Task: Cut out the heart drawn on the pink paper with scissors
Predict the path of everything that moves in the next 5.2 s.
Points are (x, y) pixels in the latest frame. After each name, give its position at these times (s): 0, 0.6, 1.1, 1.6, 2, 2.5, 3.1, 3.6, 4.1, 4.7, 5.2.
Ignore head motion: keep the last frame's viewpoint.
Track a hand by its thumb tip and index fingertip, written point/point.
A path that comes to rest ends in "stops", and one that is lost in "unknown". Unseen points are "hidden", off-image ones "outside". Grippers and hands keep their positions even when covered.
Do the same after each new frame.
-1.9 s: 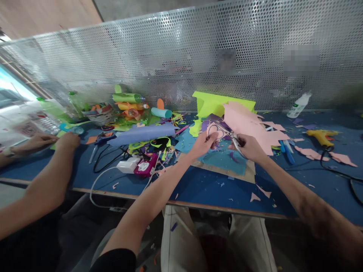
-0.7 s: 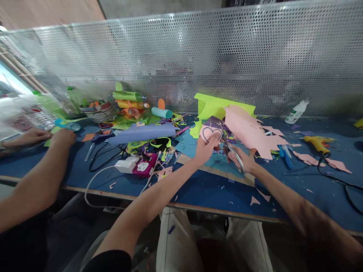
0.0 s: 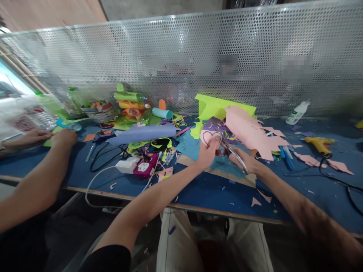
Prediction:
metal scissors: (233, 152) (231, 151) (231, 152) (232, 151) (234, 151) (235, 152) stops
pink paper with drawn heart: (211, 138) (212, 138) (212, 138) (212, 136) (210, 133) (212, 134) (212, 134) (214, 135) (216, 133) stops
left hand: (220, 136)/(222, 147) (220, 137)/(222, 148) (221, 137)/(222, 147) (221, 136)/(220, 149) (220, 136)/(218, 150) (220, 137)/(219, 150) (223, 135)/(213, 149) (224, 138)/(214, 151) unknown
right hand: (228, 156)/(225, 157) (232, 156)/(227, 158) (230, 156)/(228, 158) (230, 154)/(231, 156) (229, 155)/(234, 156) (234, 154)/(233, 158) (230, 155)/(234, 156) (232, 156)/(234, 157) (236, 156)/(235, 157) (234, 155)/(241, 158) (236, 155)/(234, 158)

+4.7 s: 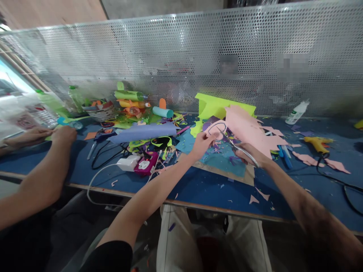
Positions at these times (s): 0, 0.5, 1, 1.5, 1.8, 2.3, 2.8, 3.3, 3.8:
pink paper with drawn heart: (217, 130) (216, 132) (216, 133) (217, 132) (217, 133) (218, 136) (220, 138) stops
right hand: (233, 154)/(240, 157) (235, 154)/(233, 157) (236, 156)/(235, 158) (231, 155)/(236, 158) (230, 155)/(236, 157) (234, 152)/(234, 158) (233, 152)/(232, 156) stops

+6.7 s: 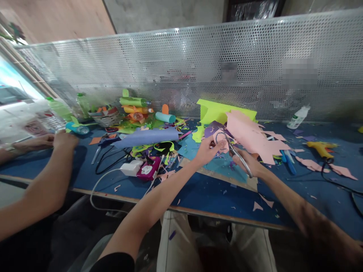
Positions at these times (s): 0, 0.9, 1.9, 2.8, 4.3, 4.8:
left hand: (226, 142)/(223, 145) (226, 141)/(222, 143) (226, 141)/(223, 143) (225, 140)/(223, 144) (225, 140)/(219, 148) (224, 139)/(212, 149)

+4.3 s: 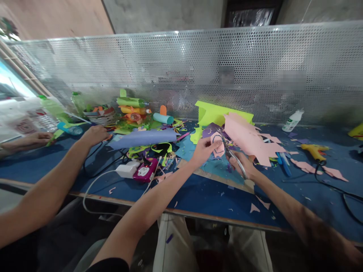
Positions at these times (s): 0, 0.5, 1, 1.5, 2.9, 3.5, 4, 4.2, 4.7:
pink paper with drawn heart: (218, 144) (216, 146) (216, 146) (218, 148) (217, 144) (210, 137) stops
left hand: (223, 142)/(217, 150) (222, 141)/(210, 150) (222, 141)/(210, 150) (220, 142)/(216, 148) (224, 145)/(219, 147) (216, 137)/(216, 138) (220, 140)/(220, 144) (220, 140)/(218, 146) (221, 143)/(216, 148)

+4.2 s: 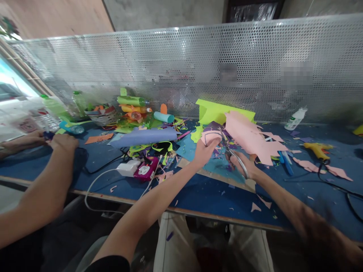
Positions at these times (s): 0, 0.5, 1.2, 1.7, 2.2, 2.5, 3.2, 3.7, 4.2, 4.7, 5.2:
pink paper with drawn heart: (212, 137) (213, 137) (213, 136) (214, 137) (214, 138) (215, 139) (216, 141) (217, 142) (219, 145) (220, 147) (220, 148)
left hand: (220, 139)/(219, 145) (222, 141)/(217, 147) (221, 138)/(215, 149) (221, 141)/(210, 149) (223, 142)/(212, 150) (223, 143)/(211, 150) (221, 142)/(211, 149) (222, 143)/(212, 151) (224, 146)/(215, 153) (226, 149)/(218, 155) (223, 144)/(216, 152)

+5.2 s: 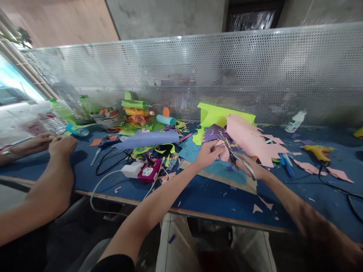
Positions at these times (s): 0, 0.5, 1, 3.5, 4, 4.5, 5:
metal scissors: (238, 159) (240, 159) (270, 142) (239, 155) (239, 155) (241, 150) (236, 156)
pink paper with drawn heart: (222, 150) (223, 148) (220, 145) (209, 133) (216, 139) (222, 133) (215, 136)
left hand: (224, 146)/(217, 154) (226, 147)/(220, 154) (225, 145)/(222, 146) (213, 133)/(213, 135) (223, 142)/(219, 141) (218, 141)/(217, 135) (219, 140)/(221, 146)
right hand: (236, 162)/(233, 165) (230, 156)/(236, 163) (252, 142)/(253, 150) (232, 156)/(241, 159) (230, 155)/(240, 159) (234, 150)/(242, 156) (227, 156)/(238, 160)

